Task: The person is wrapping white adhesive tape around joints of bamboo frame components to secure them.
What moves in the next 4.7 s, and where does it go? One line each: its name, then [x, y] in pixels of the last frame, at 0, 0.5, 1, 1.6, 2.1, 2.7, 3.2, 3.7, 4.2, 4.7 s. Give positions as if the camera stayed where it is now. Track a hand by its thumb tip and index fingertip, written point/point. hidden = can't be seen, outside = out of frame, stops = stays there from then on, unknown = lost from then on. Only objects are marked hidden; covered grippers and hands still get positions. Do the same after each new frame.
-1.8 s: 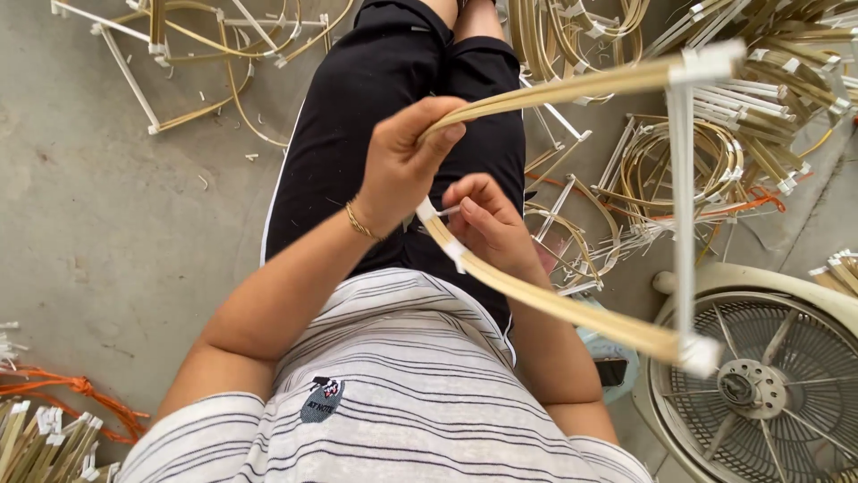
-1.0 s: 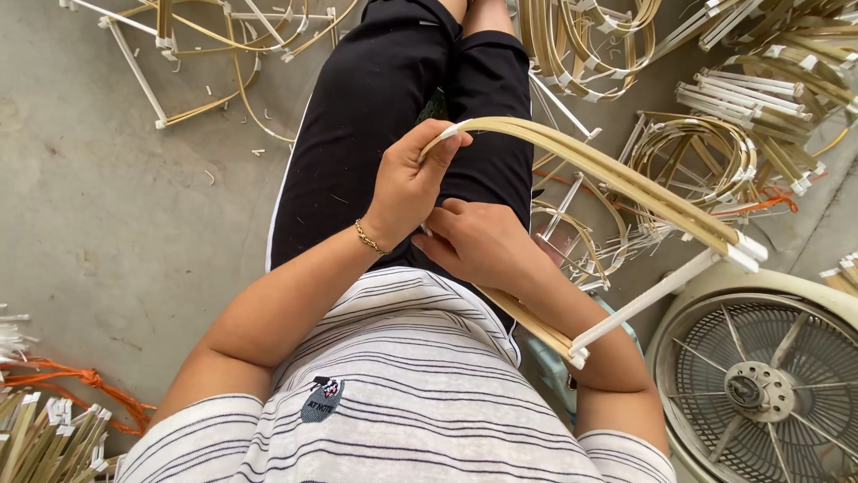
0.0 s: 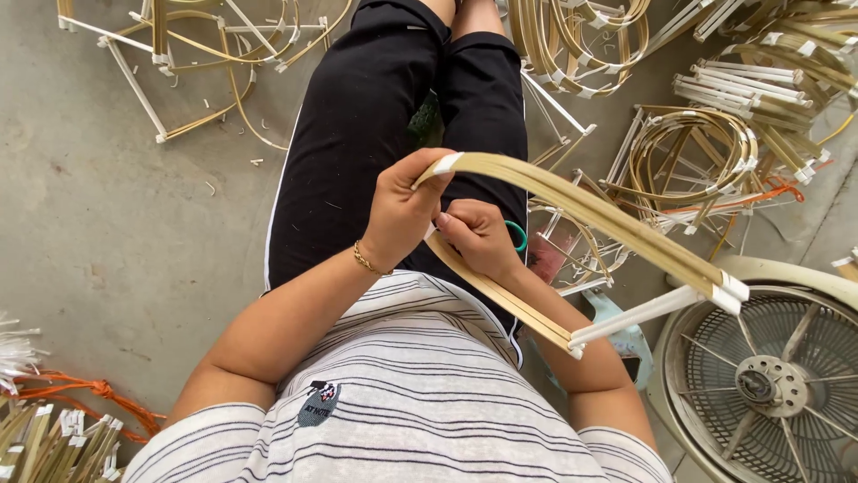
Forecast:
U-shaped bamboo frame with white crossbar: [570, 248] [513, 108] [453, 228] [325, 204] [317, 188] [243, 122] [270, 90] [455, 98] [445, 200] [468, 219]
green-handled scissors: [513, 237] [475, 249] [469, 254] [461, 261] [473, 236] [495, 213] [484, 202] [487, 231] [488, 244] [488, 244]
left hand: [451, 169]/[461, 164] [369, 111]/[406, 105] [403, 124]/[413, 125] [397, 124]/[428, 123] [400, 125]/[438, 134] [407, 141]/[446, 130] [426, 183]/[457, 151] [422, 170]/[438, 139] [410, 178]/[396, 138] [422, 210]/[430, 164]
right hand: [440, 216]/[454, 238] [494, 246]/[498, 227] [481, 283]/[481, 238] [440, 276]/[449, 234] [448, 250]/[465, 212] [467, 221]/[495, 185] [459, 207]/[476, 176] [480, 251]/[482, 215] [536, 221]/[524, 195] [545, 224]/[534, 189]

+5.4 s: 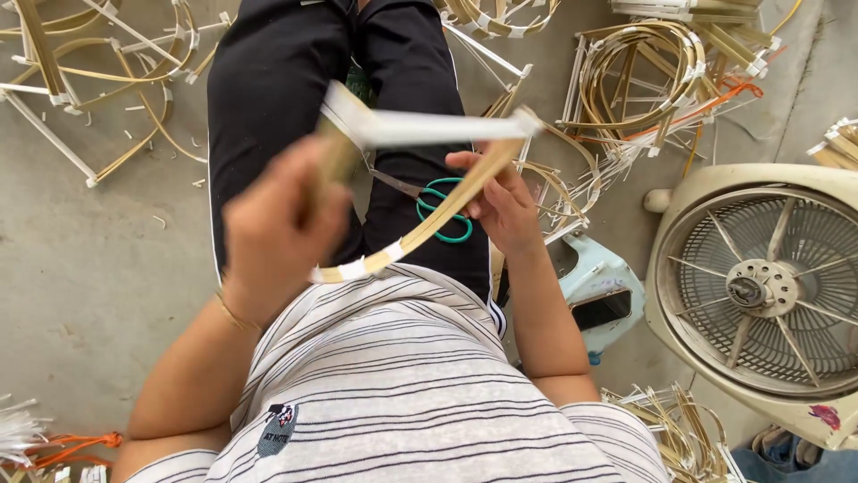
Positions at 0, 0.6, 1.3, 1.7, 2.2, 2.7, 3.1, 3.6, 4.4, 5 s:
U-shaped bamboo frame with white crossbar: [409, 181] [107, 43] stops
U-shaped bamboo frame with white crossbar: hidden hidden [423, 77] [398, 108] [421, 135] [442, 144] [461, 139] [361, 129] [487, 237] [483, 207]
left hand: [332, 189]/[318, 142] [304, 156]/[237, 103] [335, 140]/[283, 77] [316, 131]/[328, 112] [370, 145]/[389, 148] [386, 165]/[396, 177] [377, 170]/[386, 183] [269, 105]/[294, 111] [366, 155]/[378, 170] [350, 150]/[356, 172]
right hand: [492, 182]/[479, 134] [504, 112]/[519, 107] [528, 150]/[509, 117] [466, 201]/[477, 120] [405, 192]/[393, 185] [394, 217]/[390, 220] [417, 192]/[424, 205] [402, 178]/[364, 191] [339, 238]/[321, 223] [369, 211]/[367, 203]

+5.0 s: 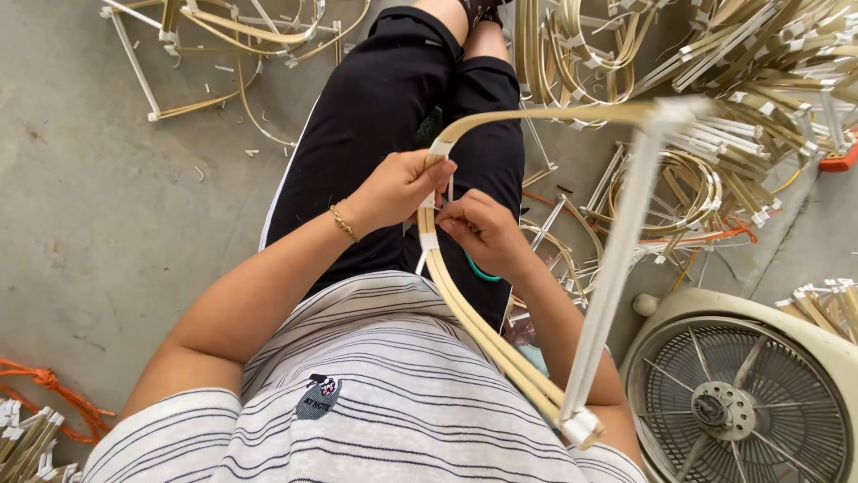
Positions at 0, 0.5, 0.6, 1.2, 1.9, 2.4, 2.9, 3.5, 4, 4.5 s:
U-shaped bamboo frame with white crossbar: [550, 255] [554, 272] [561, 272] [562, 297] [551, 147] [493, 133] [484, 162] [421, 108] [437, 115] [348, 156]
green-handled scissors: [480, 266] [480, 266] [480, 266] [480, 266] [480, 266] [480, 266] [480, 266] [495, 247] [468, 260] [474, 261]
left hand: [452, 167]/[443, 187] [463, 154]/[461, 177] [463, 152]/[458, 178] [460, 153]/[463, 184] [416, 121]/[435, 132] [422, 132]/[397, 68] [417, 130]/[410, 84] [364, 64]/[396, 62] [390, 64]/[423, 68] [364, 60]/[416, 85]
right hand: [445, 225]/[444, 217] [425, 253]/[425, 243] [425, 254]/[425, 240] [437, 252]/[441, 247] [483, 224]/[508, 184] [509, 198]/[502, 191] [498, 219]/[491, 209] [502, 265]/[506, 221] [451, 256]/[460, 222] [450, 262]/[465, 224]

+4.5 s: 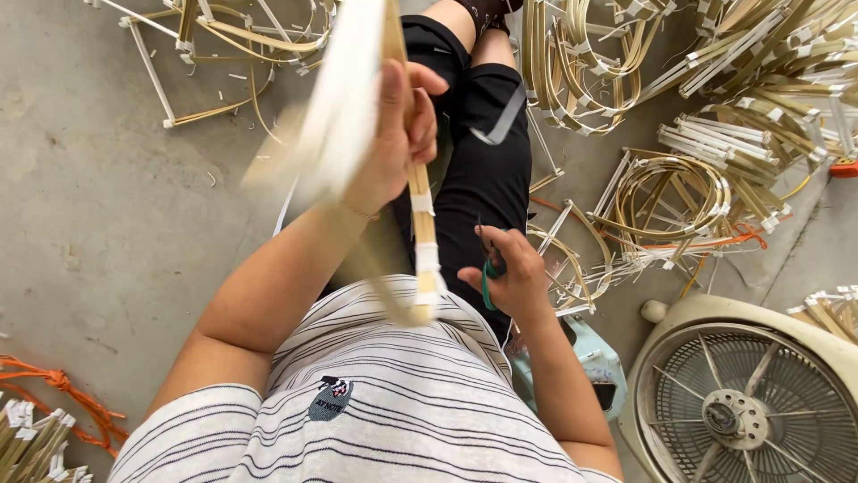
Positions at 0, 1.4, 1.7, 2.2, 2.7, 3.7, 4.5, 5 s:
U-shaped bamboo frame with white crossbar: [369, 161] [387, 260] [370, 255] [352, 241] [354, 244] outside hidden hidden
U-shaped bamboo frame with white crossbar: hidden hidden hidden hidden hidden hidden [681, 207] [533, 119]
green-handled scissors: [489, 266] [477, 285] [471, 288] [481, 279] [479, 281] [478, 262] [528, 267] [528, 267]
left hand: [387, 67]/[437, 92] [420, 118]/[441, 113] [377, 121]/[416, 98] [359, 116]/[407, 95] [360, 115]/[411, 94] [283, 67]/[238, 26] [360, 111]/[347, 84] [414, 58]/[459, 89]
right hand: [464, 266]/[480, 229] [455, 309]/[458, 257] [448, 311]/[452, 261] [459, 295]/[466, 250] [458, 300]/[462, 256] [485, 272]/[489, 240] [658, 215]/[669, 230] [501, 227]/[492, 216]

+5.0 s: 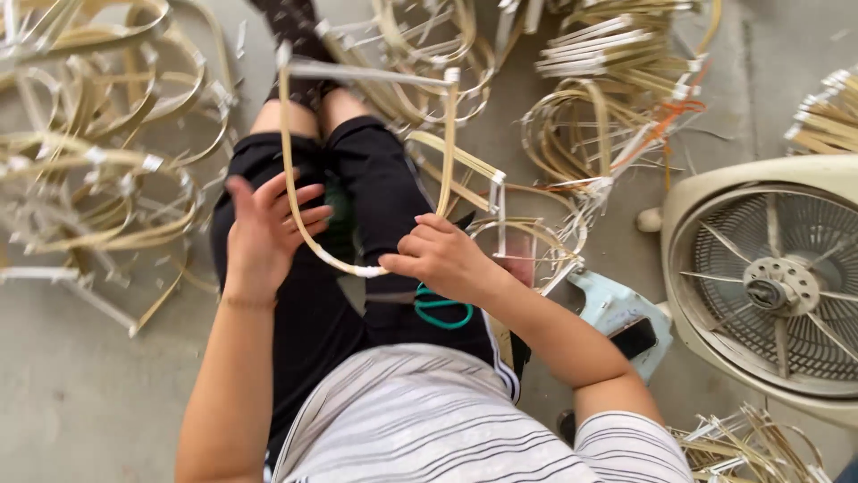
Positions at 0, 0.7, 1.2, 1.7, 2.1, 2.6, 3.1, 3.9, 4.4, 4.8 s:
U-shaped bamboo frame with white crossbar: [369, 161] [369, 229] [369, 237] [331, 230] [364, 213] [432, 213] [431, 200] [444, 239] [447, 198] [474, 271]
left hand: [233, 181]/[296, 174] [263, 242]/[281, 267] [298, 235]/[302, 213] [304, 231]/[313, 221] [306, 238]/[316, 231] [339, 240]/[343, 247] [325, 239]/[325, 245] [320, 223]/[317, 220] [314, 220]/[321, 220] [314, 226]/[308, 214]
right hand: [404, 263]/[388, 260] [450, 228]/[430, 201] [431, 279]/[429, 240] [401, 315]/[411, 279] [431, 288]/[438, 243] [337, 324]/[358, 287] [362, 271]/[385, 283] [355, 286]/[378, 276] [373, 276]/[393, 292] [366, 276]/[375, 279]

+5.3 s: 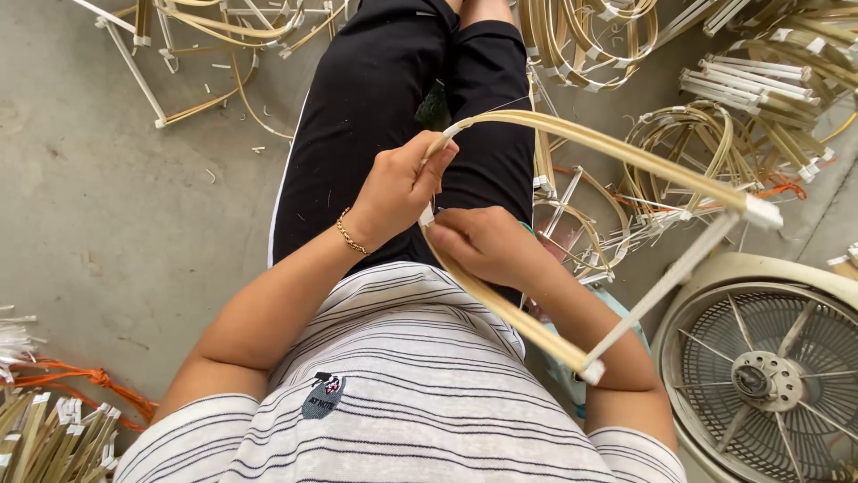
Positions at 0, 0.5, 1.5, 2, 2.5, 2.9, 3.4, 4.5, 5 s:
U-shaped bamboo frame with white crossbar: [583, 235] [570, 228] [506, 233] [395, 222] [298, 196] [273, 197] [301, 212] [338, 219] [269, 135]
green-handled scissors: hidden hidden hidden [486, 251] [497, 258] [483, 251] [482, 242] [479, 258] [503, 203]
left hand: [454, 152]/[454, 152] [454, 158]/[453, 155] [405, 130]/[417, 135] [400, 97]/[401, 97] [417, 134]/[425, 144] [416, 137]/[427, 148] [432, 151]/[440, 165] [425, 139]/[429, 153] [431, 151]/[458, 161]
right hand: [428, 244]/[442, 240] [438, 238]/[442, 233] [498, 191]/[452, 202] [488, 256]/[490, 227] [469, 281]/[489, 224] [454, 268]/[478, 219] [452, 250]/[473, 211] [459, 267]/[473, 230] [473, 212]/[496, 174]

